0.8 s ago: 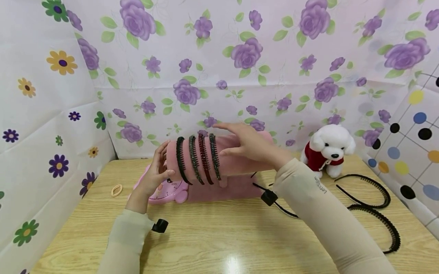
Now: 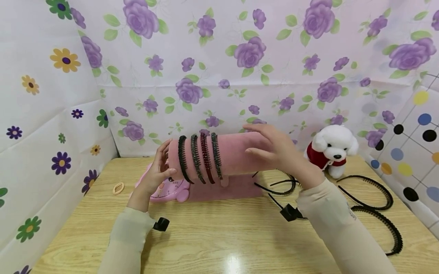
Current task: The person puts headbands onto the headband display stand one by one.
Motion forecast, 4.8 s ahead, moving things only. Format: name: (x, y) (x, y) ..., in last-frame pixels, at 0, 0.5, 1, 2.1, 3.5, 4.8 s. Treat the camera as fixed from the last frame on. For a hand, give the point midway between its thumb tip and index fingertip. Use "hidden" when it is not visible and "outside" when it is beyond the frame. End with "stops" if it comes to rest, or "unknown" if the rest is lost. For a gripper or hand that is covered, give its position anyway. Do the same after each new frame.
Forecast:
black toothed headband: (278, 203) (278, 203) (278, 203) (278, 203) (314, 199) (319, 194)
right hand: (242, 139) (263, 149) (276, 165) (298, 181) (308, 197) (313, 190)

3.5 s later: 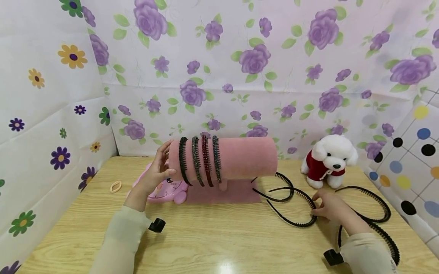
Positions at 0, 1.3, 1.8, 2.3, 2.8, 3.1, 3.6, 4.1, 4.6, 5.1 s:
black toothed headband: (313, 206) (319, 201) (320, 196) (324, 192) (329, 188) (330, 180) (321, 162) (306, 146) (294, 138) (283, 139)
right hand: (307, 205) (311, 198) (312, 193) (315, 189) (318, 183) (318, 175) (308, 161) (299, 150) (288, 141) (274, 140)

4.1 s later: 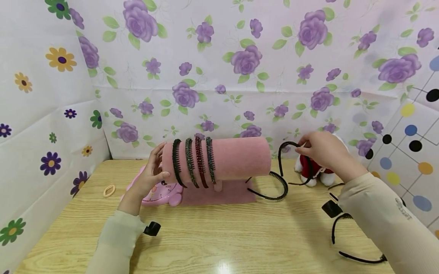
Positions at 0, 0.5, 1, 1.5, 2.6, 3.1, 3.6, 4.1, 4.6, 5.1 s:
black toothed headband: (298, 145) (286, 137) (275, 140) (270, 150) (264, 155) (263, 155) (262, 155) (257, 155) (252, 156) (247, 157)
right hand: (292, 149) (281, 141) (267, 139) (262, 145) (256, 147) (258, 150) (254, 155) (250, 153) (245, 152) (240, 153)

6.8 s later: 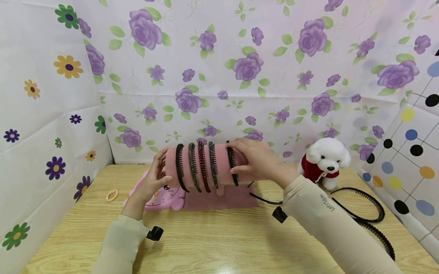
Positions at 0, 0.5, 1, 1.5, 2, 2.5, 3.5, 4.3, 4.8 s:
right hand: (226, 158) (222, 158) (218, 157) (218, 156) (220, 157) (229, 153) (276, 155) (282, 166) (283, 178)

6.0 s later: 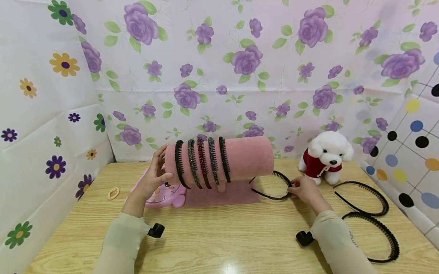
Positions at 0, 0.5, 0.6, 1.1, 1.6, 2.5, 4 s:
dark beaded toothed headband: (290, 185) (291, 180) (291, 179) (293, 175) (295, 170) (293, 155) (277, 149)
right hand: (285, 184) (286, 180) (286, 179) (287, 174) (289, 166) (287, 152) (270, 144)

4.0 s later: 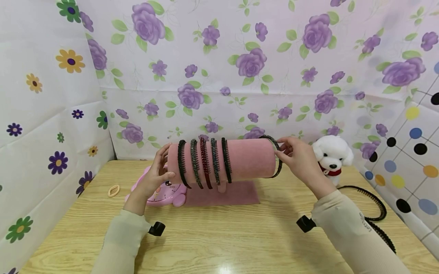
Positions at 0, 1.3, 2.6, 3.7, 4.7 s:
dark beaded toothed headband: (279, 151) (272, 155) (269, 156) (256, 157) (245, 158)
right hand: (272, 146) (265, 149) (259, 150) (247, 151) (237, 152)

